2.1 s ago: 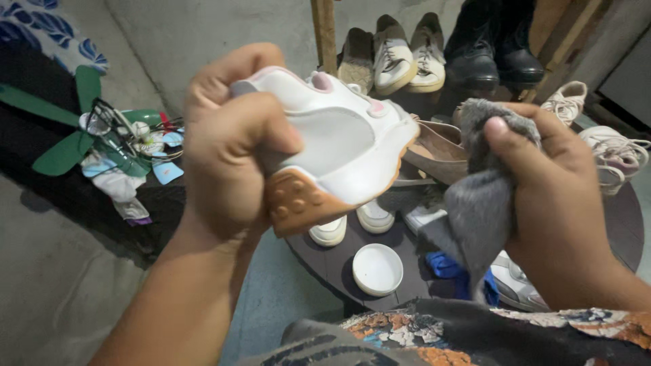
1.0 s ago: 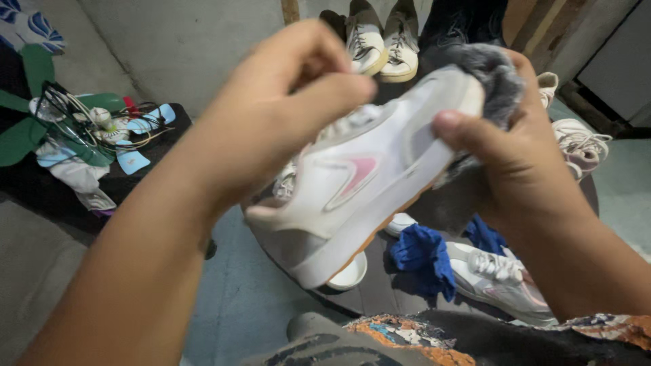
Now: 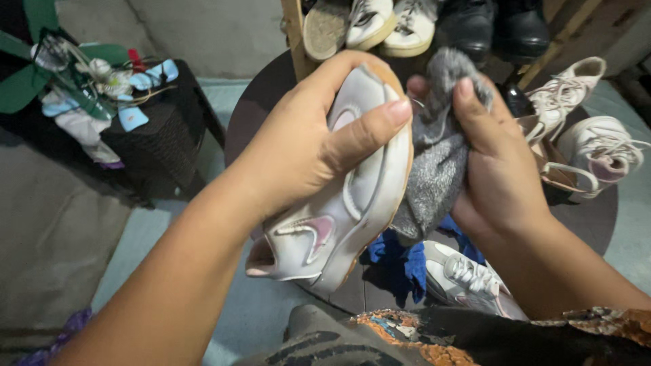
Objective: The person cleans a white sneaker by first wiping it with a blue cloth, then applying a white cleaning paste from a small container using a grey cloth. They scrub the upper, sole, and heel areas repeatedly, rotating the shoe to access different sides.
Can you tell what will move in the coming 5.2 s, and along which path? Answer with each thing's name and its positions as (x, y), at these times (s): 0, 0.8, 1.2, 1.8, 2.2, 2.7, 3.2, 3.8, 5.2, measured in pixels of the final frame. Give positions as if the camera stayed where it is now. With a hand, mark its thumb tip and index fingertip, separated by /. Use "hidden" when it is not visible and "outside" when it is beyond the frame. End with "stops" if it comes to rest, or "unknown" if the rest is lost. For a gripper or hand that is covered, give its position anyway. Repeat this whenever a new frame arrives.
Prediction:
white sneaker with pink logo and gum sole: (341, 188) (195, 282) (179, 298) (177, 292) (202, 267) (200, 264) (185, 257) (197, 257) (449, 252)
grey cloth: (437, 153) (341, 266) (343, 280) (336, 270) (327, 222) (272, 218) (252, 237) (260, 265) (632, 180)
left hand: (405, 114)/(395, 97) (217, 207)/(214, 194) (191, 228)/(196, 213) (180, 216)/(192, 202) (191, 193)/(191, 178) (154, 126)/(210, 122) (100, 11)/(250, 83) (170, 24)/(299, 107) unknown
right hand: (469, 83)/(435, 74) (300, 247)/(303, 221) (300, 279)/(293, 236) (300, 265)/(302, 253) (315, 166)/(302, 169) (229, 184)/(238, 110) (226, 156)/(210, 126) (249, 188)/(234, 154) (602, 84)/(638, 90)

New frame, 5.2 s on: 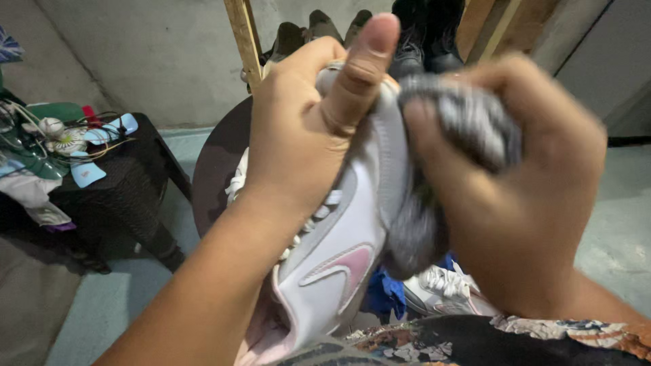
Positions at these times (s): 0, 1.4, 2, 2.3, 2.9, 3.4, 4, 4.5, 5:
white sneaker with pink logo and gum sole: (341, 229) (301, 256) (290, 255) (288, 252) (284, 244) (283, 248) (299, 251) (291, 256) (291, 198)
grey cloth: (442, 163) (378, 194) (373, 215) (375, 229) (367, 226) (375, 230) (382, 203) (369, 212) (345, 214)
left hand: (381, 62)/(356, 104) (335, 112)/(337, 158) (319, 107)/(322, 155) (310, 107)/(323, 154) (297, 87)/(317, 136) (300, 93)/(311, 138) (324, 185)/(307, 94) (319, 189)/(273, 57) (315, 181)/(266, 119)
right hand: (408, 106)/(432, 108) (357, 165)/(367, 152) (369, 195)/(353, 175) (380, 209)/(354, 187) (359, 210)/(345, 188) (367, 211)/(349, 188) (353, 275)/(300, 136) (342, 282)/(296, 155) (302, 253)/(294, 149)

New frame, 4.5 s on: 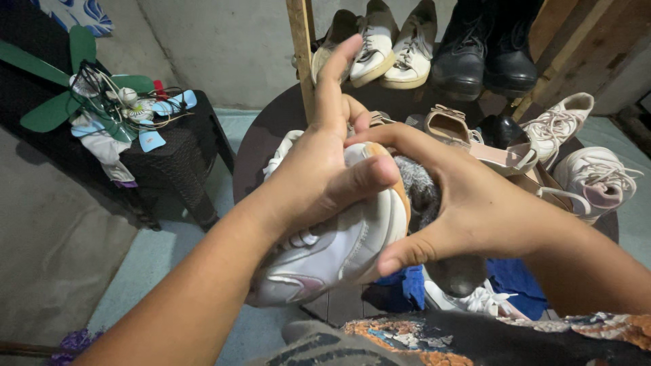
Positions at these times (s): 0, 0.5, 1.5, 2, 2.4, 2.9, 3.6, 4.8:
white sneaker with pink logo and gum sole: (341, 239) (344, 183) (268, 245) (260, 256) (260, 257) (261, 251) (274, 180) (359, 188)
grey cloth: (425, 208) (397, 207) (352, 270) (369, 299) (365, 304) (349, 308) (326, 203) (398, 217)
left hand: (387, 176)/(347, 39) (377, 168)/(328, 102) (269, 229)/(255, 219) (262, 241)/(245, 231) (261, 244)/(247, 233) (262, 237)/(247, 230) (287, 193)/(277, 168) (393, 203)/(383, 163)
right hand: (388, 274)/(356, 141) (348, 238)/(353, 135) (327, 219)/(327, 205) (335, 268)/(333, 259) (323, 305)/(328, 272) (333, 301)/(334, 287) (303, 183)/(306, 159) (384, 171)/(382, 159)

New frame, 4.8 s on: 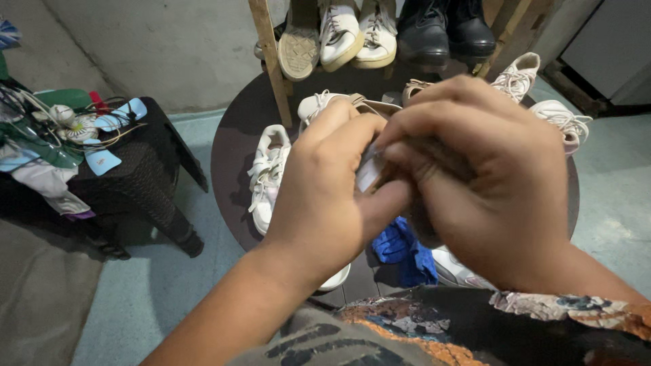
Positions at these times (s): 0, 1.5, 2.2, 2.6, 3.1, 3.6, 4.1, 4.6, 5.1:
white sneaker with pink logo and gum sole: (372, 171) (434, 171) (467, 154) (479, 147) (493, 131) (489, 138) (495, 141) (489, 151) (477, 143)
grey cloth: (422, 193) (506, 188) (540, 175) (551, 178) (592, 143) (583, 145) (583, 136) (572, 139) (548, 195)
left hand: (411, 180)/(394, 140) (457, 191)/(440, 165) (494, 169)/(472, 143) (512, 162)/(492, 138) (525, 143)/(497, 122) (522, 149)/(501, 131) (526, 154)/(495, 136) (524, 170)/(501, 138) (486, 163)/(497, 101)
right hand: (398, 148)/(396, 135) (479, 144)/(468, 144) (517, 138)/(516, 129) (513, 134)/(515, 117) (543, 111)/(605, 48) (542, 120)/(612, 50) (529, 98)/(586, 47) (529, 109)/(583, 67) (527, 134)/(491, 102)

